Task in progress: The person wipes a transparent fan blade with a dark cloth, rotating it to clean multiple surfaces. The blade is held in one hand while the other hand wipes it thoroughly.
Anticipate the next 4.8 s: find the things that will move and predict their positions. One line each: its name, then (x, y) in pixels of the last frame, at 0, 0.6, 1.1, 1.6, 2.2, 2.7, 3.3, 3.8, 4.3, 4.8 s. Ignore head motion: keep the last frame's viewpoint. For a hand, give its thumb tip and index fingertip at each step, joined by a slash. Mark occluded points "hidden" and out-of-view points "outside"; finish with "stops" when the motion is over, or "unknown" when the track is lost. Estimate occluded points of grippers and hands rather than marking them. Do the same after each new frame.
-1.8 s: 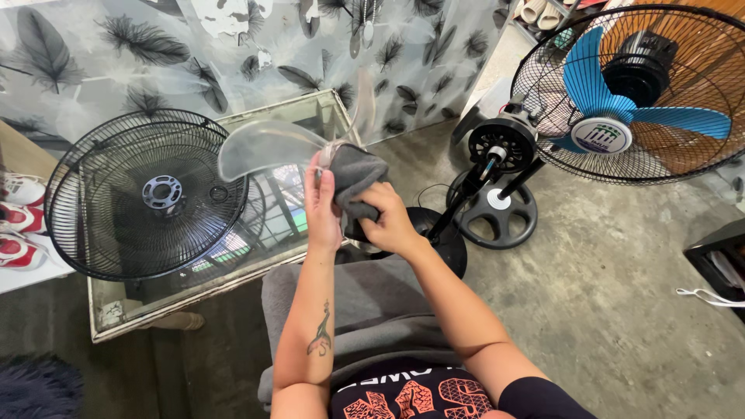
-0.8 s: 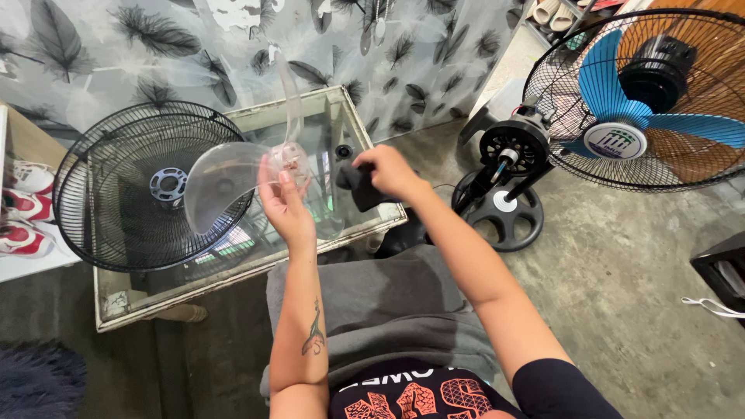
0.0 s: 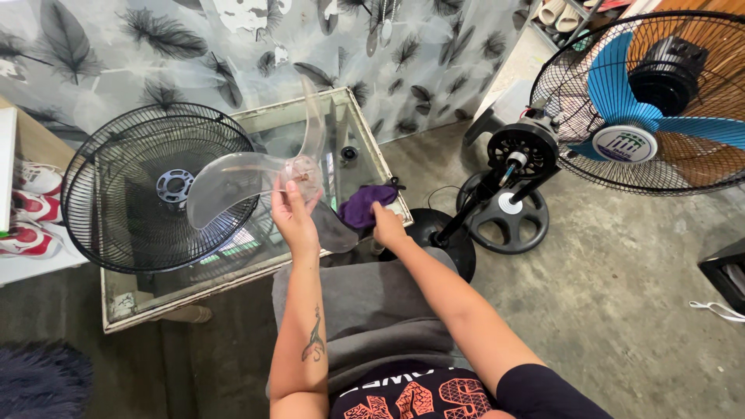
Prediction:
transparent fan blade: (302, 176) (300, 176) (315, 173) (322, 173) (321, 170) (322, 172) (332, 170) (335, 174) stops
dark gray and purple cloth: (357, 211) (370, 180) (347, 196) (350, 204) (347, 184) (343, 187) (354, 193) (362, 212) (356, 199) (354, 201)
left hand: (289, 183)/(285, 168) (293, 185)/(284, 168) (318, 182)/(307, 171) (322, 185)/(310, 170) (325, 182)/(313, 168) (325, 185)/(312, 172) (334, 181)/(325, 164) (338, 187)/(326, 164) (338, 182)/(327, 161) (350, 181)/(333, 163)
right hand: (372, 228)/(368, 209) (371, 171)/(373, 152) (357, 191)/(330, 167) (349, 193)/(329, 169) (360, 191)/(337, 170) (348, 205)/(341, 168) (365, 204)/(347, 173) (363, 189)/(351, 171) (357, 205)/(351, 188) (362, 207)/(346, 191)

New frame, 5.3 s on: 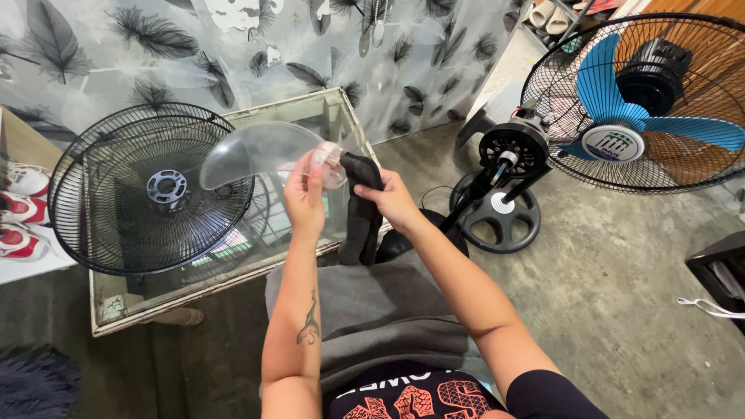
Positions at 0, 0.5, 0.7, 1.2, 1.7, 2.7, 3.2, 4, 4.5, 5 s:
transparent fan blade: (329, 164) (340, 161) (336, 159) (334, 152) (335, 153) (337, 157) (347, 158) (353, 150) (354, 152) (333, 147)
dark gray and purple cloth: (362, 205) (364, 208) (350, 189) (357, 215) (358, 212) (359, 213) (374, 208) (370, 180) (367, 213) (382, 204)
left hand: (318, 167)/(320, 150) (339, 170)/(331, 153) (339, 165)/(329, 152) (334, 162)/(323, 145) (333, 161)/(323, 143) (330, 158)/(330, 144) (330, 152)/(337, 144) (351, 155)/(340, 146) (352, 162)/(344, 143) (314, 146)/(319, 131)
right hand: (356, 190)/(351, 175) (362, 193)/(343, 178) (360, 194)/(340, 173) (346, 187)/(336, 165) (351, 183)/(337, 163) (353, 191)/(342, 168) (368, 183)/(363, 173) (381, 186)/(359, 162) (378, 186)/(355, 168) (383, 170)/(379, 159)

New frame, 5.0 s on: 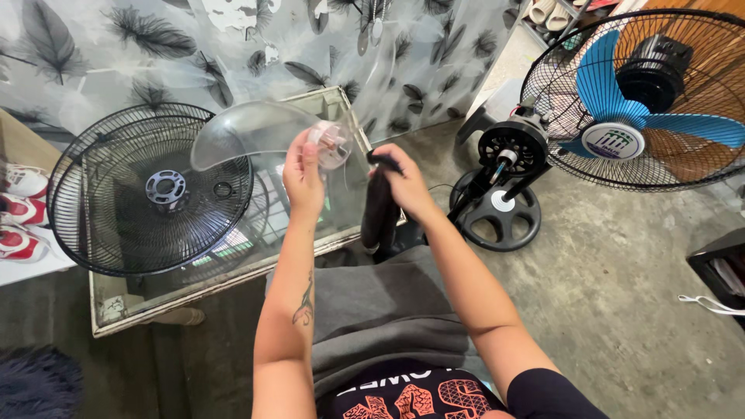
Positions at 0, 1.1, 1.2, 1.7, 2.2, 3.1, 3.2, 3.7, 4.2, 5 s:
transparent fan blade: (329, 145) (348, 147) (343, 145) (337, 147) (350, 160) (345, 147) (348, 151) (356, 164) (342, 157) (334, 147)
dark gray and purple cloth: (380, 203) (357, 189) (362, 215) (353, 220) (350, 192) (361, 218) (364, 219) (349, 202) (361, 221) (370, 213)
left hand: (310, 145)/(315, 130) (339, 159)/(330, 139) (332, 159)/(327, 139) (321, 152)/(326, 137) (358, 158)/(338, 148) (334, 152)/(331, 134) (341, 152)/(338, 139) (363, 167)/(346, 151) (328, 156)/(336, 144) (308, 158)/(315, 139)
right hand: (381, 168)/(376, 157) (351, 186)/(338, 168) (350, 184)/(338, 165) (347, 180)/(336, 172) (353, 195)/(342, 183) (350, 176)/(340, 173) (349, 183)/(340, 179) (349, 206)/(343, 194) (355, 182)/(349, 187) (377, 168)/(366, 167)

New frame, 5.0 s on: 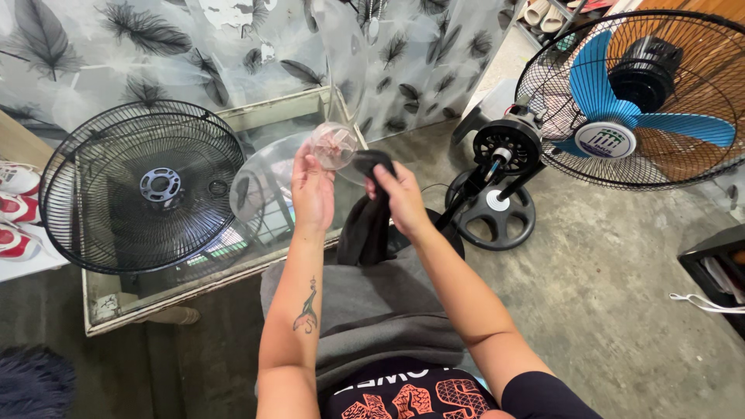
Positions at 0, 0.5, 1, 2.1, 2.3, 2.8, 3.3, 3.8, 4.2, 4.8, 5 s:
transparent fan blade: (333, 145) (353, 151) (356, 154) (354, 157) (356, 156) (355, 144) (353, 152) (359, 143) (372, 153) (361, 158) (359, 159)
dark gray and purple cloth: (368, 212) (355, 184) (360, 221) (355, 193) (358, 221) (357, 214) (358, 225) (360, 214) (363, 222) (376, 215) (376, 216)
left hand: (308, 156)/(314, 138) (339, 163)/(335, 145) (338, 166)/(335, 148) (353, 169)/(341, 148) (349, 162)/(341, 145) (335, 159)/(339, 144) (355, 161)/(344, 150) (346, 158)/(339, 141) (351, 190)/(357, 158) (360, 169)/(347, 160) (354, 178)/(345, 139)
right hand: (376, 167)/(365, 166) (357, 191)/(347, 167) (353, 184)/(343, 171) (350, 198)/(349, 191) (349, 188)/(350, 194) (360, 172)/(356, 179) (352, 190)/(353, 187) (363, 171)/(358, 176) (383, 167)/(376, 172) (372, 176)/(366, 172) (374, 177)/(365, 167)

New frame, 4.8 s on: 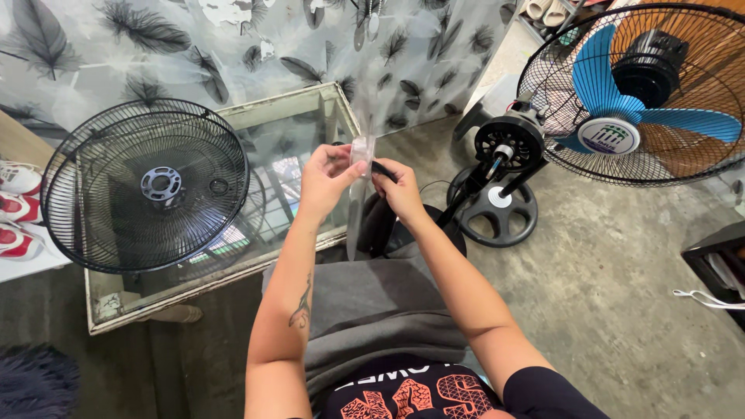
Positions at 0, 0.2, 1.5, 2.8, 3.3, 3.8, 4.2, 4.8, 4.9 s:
dark gray and purple cloth: (377, 212) (378, 212) (366, 214) (366, 204) (363, 195) (360, 218) (357, 215) (361, 204) (375, 221)
left hand: (362, 166)/(348, 156) (355, 174)/(346, 135) (352, 184)/(343, 145) (345, 167)/(342, 139) (362, 179)/(355, 149) (343, 176)/(337, 139) (350, 174)/(346, 142) (365, 185)/(358, 156) (363, 179)/(358, 150)
right hand: (373, 173)/(367, 169) (375, 173)/(367, 163) (368, 186)/(357, 166) (368, 202)/(355, 173) (368, 201)/(355, 183) (364, 178)/(349, 169) (349, 190)/(346, 188) (364, 207)/(352, 198) (364, 193)/(353, 182)

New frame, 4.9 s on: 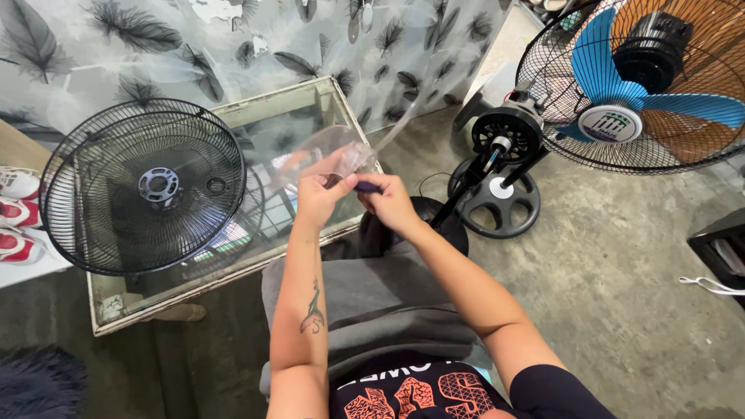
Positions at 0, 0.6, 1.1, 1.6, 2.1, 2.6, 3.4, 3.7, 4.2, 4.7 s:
transparent fan blade: (355, 159) (351, 158) (350, 164) (356, 145) (358, 154) (348, 162) (339, 164) (323, 162) (341, 163) (342, 160)
dark gray and purple cloth: (371, 219) (363, 218) (352, 201) (367, 212) (379, 209) (371, 211) (361, 190) (372, 190) (351, 195) (359, 219)
left hand: (358, 177)/(352, 148) (338, 175)/(343, 142) (355, 181)/(342, 156) (356, 177)/(350, 156) (347, 151)/(345, 151) (344, 177)/(350, 141) (342, 176)/(341, 147) (319, 162)/(320, 135) (342, 175)/(343, 143) (337, 173)/(339, 139)
right hand: (360, 191)/(349, 180) (356, 191)/(346, 177) (359, 207)/(350, 192) (374, 170)/(372, 174) (368, 176)/(363, 161) (367, 182)/(358, 165) (376, 198)/(355, 175) (385, 202)/(362, 172) (366, 206)/(343, 177) (360, 182)/(346, 172)

